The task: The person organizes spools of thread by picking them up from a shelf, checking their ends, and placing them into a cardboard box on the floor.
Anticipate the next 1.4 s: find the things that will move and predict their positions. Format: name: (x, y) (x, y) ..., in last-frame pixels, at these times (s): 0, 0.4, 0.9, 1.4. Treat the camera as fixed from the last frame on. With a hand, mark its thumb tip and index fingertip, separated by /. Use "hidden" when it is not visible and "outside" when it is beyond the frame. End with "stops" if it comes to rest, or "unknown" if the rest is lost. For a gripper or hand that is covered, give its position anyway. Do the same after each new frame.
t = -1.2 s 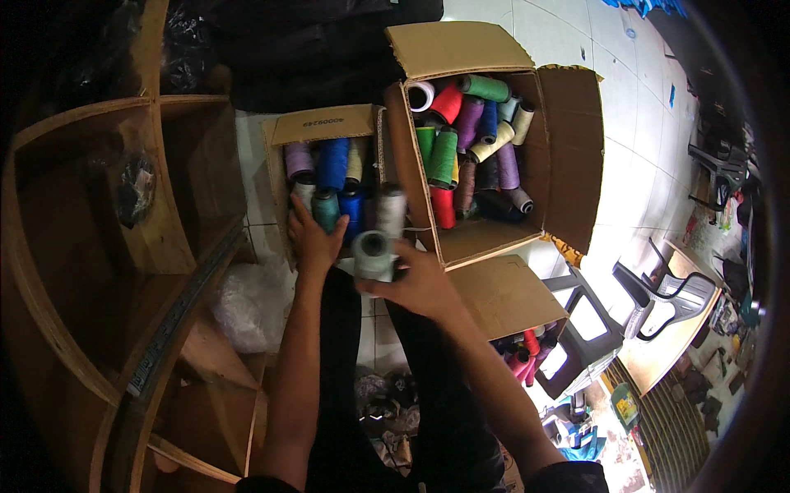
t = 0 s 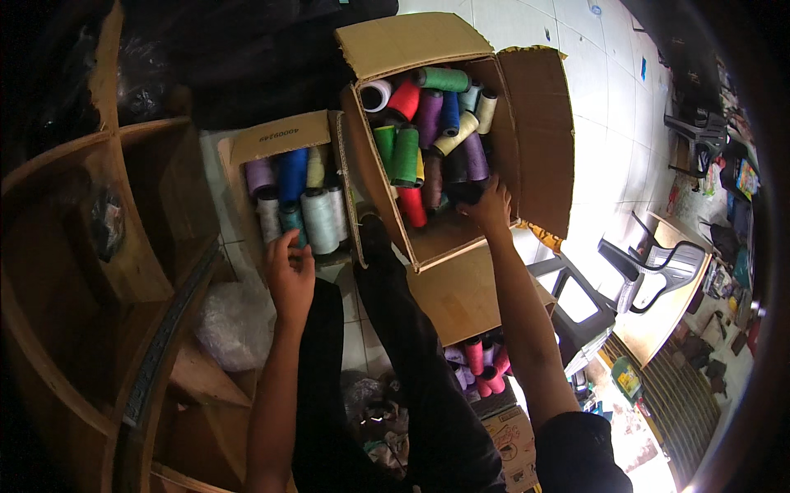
black thread spool: (465, 194) (457, 193) (476, 219) (384, 243)
left hand: (307, 251)/(296, 233) (324, 238)/(314, 221) (398, 252)/(386, 230) (379, 263)/(373, 213)
right hand: (461, 208)/(493, 180) (450, 205)/(488, 180) (461, 244)/(471, 221) (409, 289)/(405, 232)

